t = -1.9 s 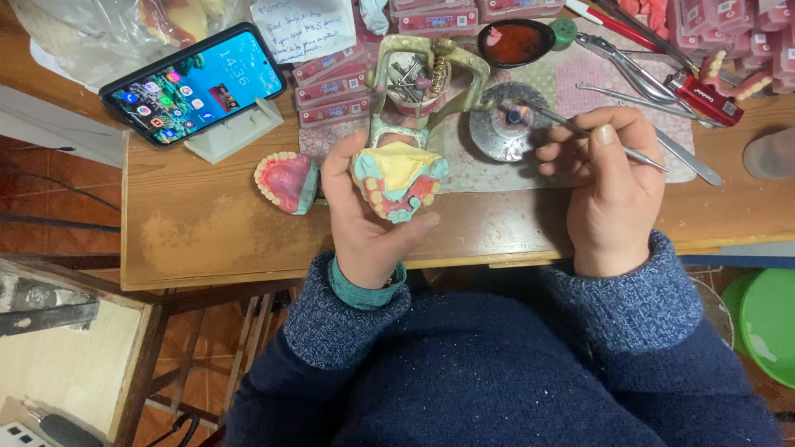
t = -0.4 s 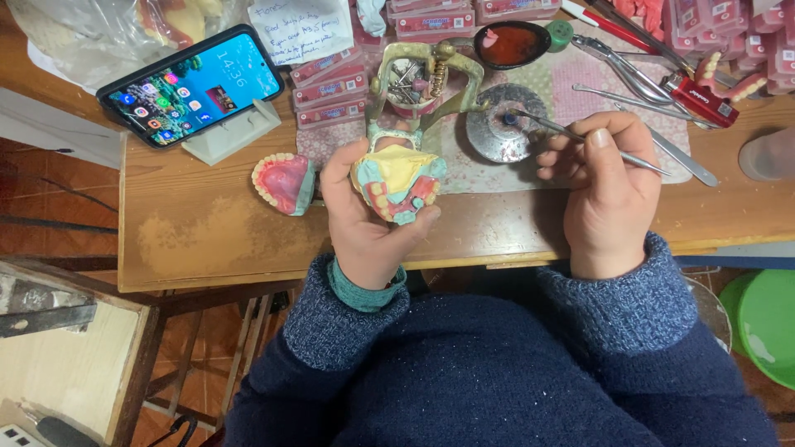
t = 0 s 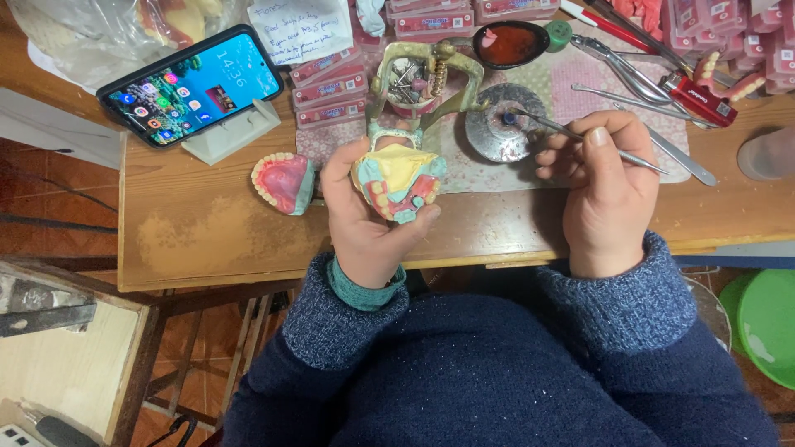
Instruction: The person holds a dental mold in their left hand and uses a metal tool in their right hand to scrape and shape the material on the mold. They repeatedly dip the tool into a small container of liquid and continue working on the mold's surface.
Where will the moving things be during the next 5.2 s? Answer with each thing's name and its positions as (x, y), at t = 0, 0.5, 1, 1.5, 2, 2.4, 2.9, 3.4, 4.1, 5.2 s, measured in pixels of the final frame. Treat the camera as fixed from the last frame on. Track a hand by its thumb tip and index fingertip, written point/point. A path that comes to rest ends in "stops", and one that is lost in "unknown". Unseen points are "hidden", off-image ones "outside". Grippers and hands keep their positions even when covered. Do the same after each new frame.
slim metal wax spatula: (586, 142) (583, 142) (584, 142) (521, 221) (514, 229) (510, 233) (512, 224) (506, 229) (513, 228) (571, 200)
right hand: (600, 129)/(587, 127) (598, 130)/(582, 132) (598, 130)/(582, 133) (525, 226)/(496, 212) (514, 235)/(494, 219) (504, 236)/(489, 222) (507, 228)/(492, 208) (501, 233)/(484, 217) (508, 231)/(493, 213) (555, 201)/(548, 187)

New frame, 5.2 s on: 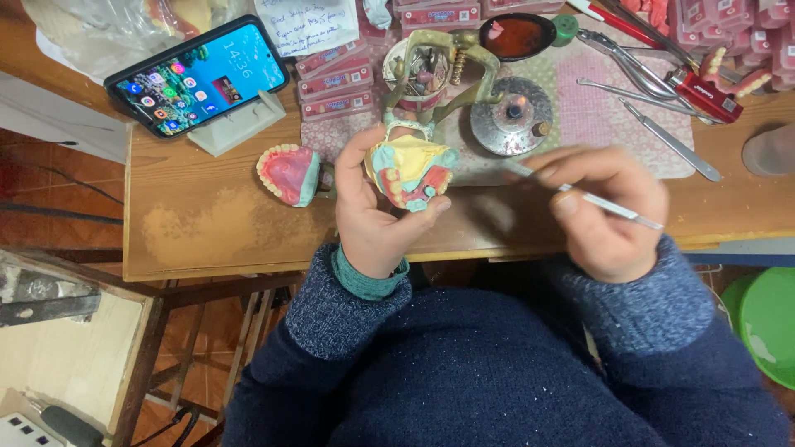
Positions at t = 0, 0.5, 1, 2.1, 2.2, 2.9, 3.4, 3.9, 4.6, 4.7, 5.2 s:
dental mold on metal articulator: (411, 150) (411, 150) (411, 149) (427, 158) (428, 161) (435, 167) (430, 161) (424, 153) (429, 157) stops
slim metal wax spatula: (581, 195) (621, 71) (630, 133) (598, 161) (614, 165) (546, 218) (607, 162) (627, 74) (542, 213) (544, 212) (549, 217)
left hand: (444, 204)/(383, 130) (442, 201)/(378, 128) (441, 205)/(376, 131) (445, 229)/(391, 145) (449, 230)/(397, 148) (452, 239)/(411, 164) (447, 229)/(399, 157) (445, 217)/(394, 144) (444, 220)/(401, 151) stops
right hand: (564, 196)/(558, 182) (616, 69)/(603, 63) (618, 131)/(615, 125) (591, 155)/(585, 156) (620, 166)/(606, 159) (541, 224)/(526, 210) (620, 168)/(596, 157) (613, 73)/(605, 66) (536, 217)/(521, 203) (537, 215)/(523, 201) (542, 221)/(529, 208)

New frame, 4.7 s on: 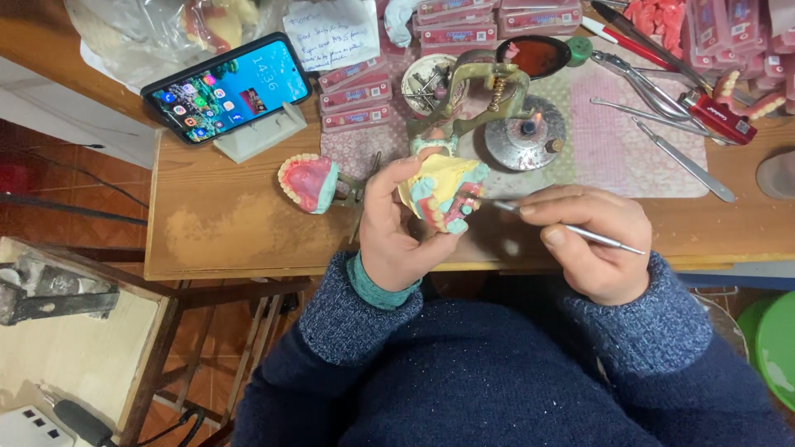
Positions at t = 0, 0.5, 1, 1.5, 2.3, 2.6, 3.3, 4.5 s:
dental mold on metal articulator: (443, 170) (443, 172) (441, 171) (438, 171) (434, 159) (431, 160) (427, 172) (436, 174)
slim metal wax spatula: (556, 226) (561, 231) (562, 236) (569, 222) (643, 83) (663, 97) (618, 161) (481, 205)
left hand: (456, 232)/(416, 163) (455, 233)/(413, 164) (455, 235)/(411, 162) (453, 231)/(408, 158) (454, 224)/(401, 152) (455, 223)/(397, 149) (463, 227)/(397, 144) (462, 218)/(387, 133)
right hand: (549, 229)/(535, 215) (554, 235)/(541, 222) (555, 244)/(541, 228) (565, 227)/(552, 215) (630, 83)/(623, 67) (649, 97)/(647, 82) (612, 153)/(603, 154) (474, 239)/(470, 229)

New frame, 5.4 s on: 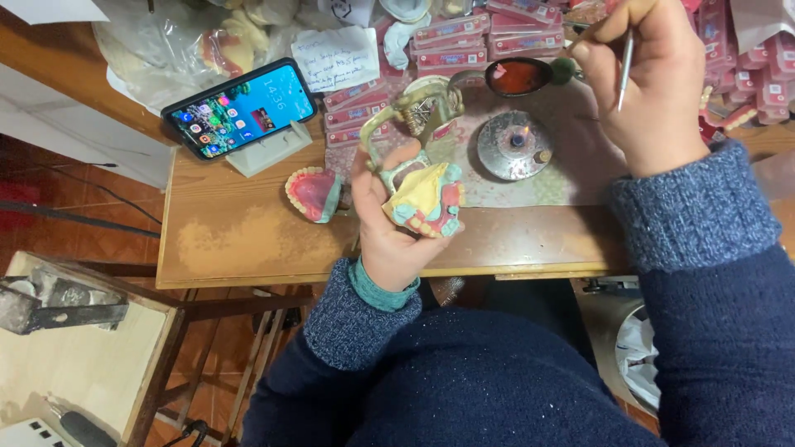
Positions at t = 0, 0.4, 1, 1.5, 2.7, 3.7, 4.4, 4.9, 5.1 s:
dental mold on metal articulator: (416, 184) (424, 155) (450, 115) (469, 138) (467, 149) (466, 146) stops
slim metal wax spatula: (626, 62) (659, 59) (632, 105) (628, 80) (597, 187) (599, 205) (636, 161) (626, 96) (650, 123)
left hand: (459, 228)/(366, 147) (457, 209)/(381, 123) (465, 167)/(406, 71) (484, 195)/(432, 95) (477, 193)/(448, 104) (477, 191)/(435, 101) (479, 192)/(433, 105) (488, 195)/(425, 123) (484, 195)/(421, 119)
right hand: (583, 54)/(608, 48) (656, 50)/(638, 25) (633, 92)/(613, 101) (630, 74)/(615, 79) (580, 189)/(571, 189) (574, 207)/(571, 199) (609, 166)/(599, 157) (625, 86)/(604, 90) (649, 119)/(621, 121)

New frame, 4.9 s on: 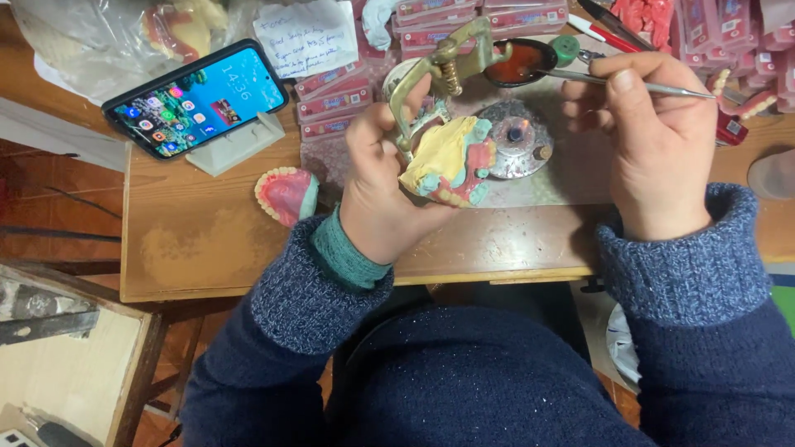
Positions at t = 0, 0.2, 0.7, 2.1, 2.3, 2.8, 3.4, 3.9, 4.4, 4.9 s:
dental mold on metal articulator: (443, 140) (442, 140) (444, 145) (430, 138) (431, 123) (422, 126) (399, 164) (400, 151) (402, 160) (406, 168)
slim metal wax spatula: (624, 83) (650, 116) (574, 206) (631, 171) (640, 116) (614, 131) (589, 130) (599, 137) stops
left hand: (472, 195)/(399, 119) (468, 194)/(395, 113) (474, 197)/(409, 119) (461, 188)/(387, 110) (459, 196)/(376, 85) (444, 189)/(380, 93) (443, 208)/(357, 117) (440, 198)/(352, 107) (445, 198)/(415, 137) (447, 209)/(401, 137)
right hand: (623, 72)/(599, 76) (650, 112)/(618, 113) (559, 208)/(548, 195) (616, 183)/(591, 165) (656, 100)/(618, 115) (619, 114)/(595, 121) (606, 118)/(577, 121) (609, 122)/(582, 126) stops

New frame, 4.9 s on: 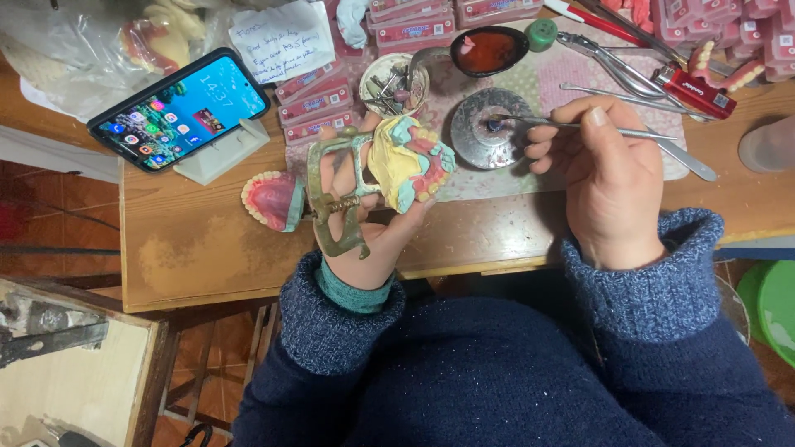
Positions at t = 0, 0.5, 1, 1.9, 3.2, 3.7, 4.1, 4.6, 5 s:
slim metal wax spatula: (586, 128) (590, 128) (590, 130) (591, 129) (547, 187) (537, 189) (531, 191) (537, 191) (536, 196)
left hand: (430, 207)/(376, 135) (432, 210)/(386, 144) (430, 208)/(396, 151) (432, 207)/(396, 154) (429, 208)/(345, 138) (432, 211)/(350, 134) (430, 212)/(350, 135) (429, 212)/(344, 135) (429, 210)/(336, 139)
right hand: (597, 111)/(566, 117) (603, 111)/(571, 116) (598, 112)/(568, 119) (599, 116)/(569, 117) (572, 184)/(536, 184) (541, 190)/(511, 188) (535, 195)/(509, 189) (546, 197)/(516, 191) (548, 206)/(520, 199)

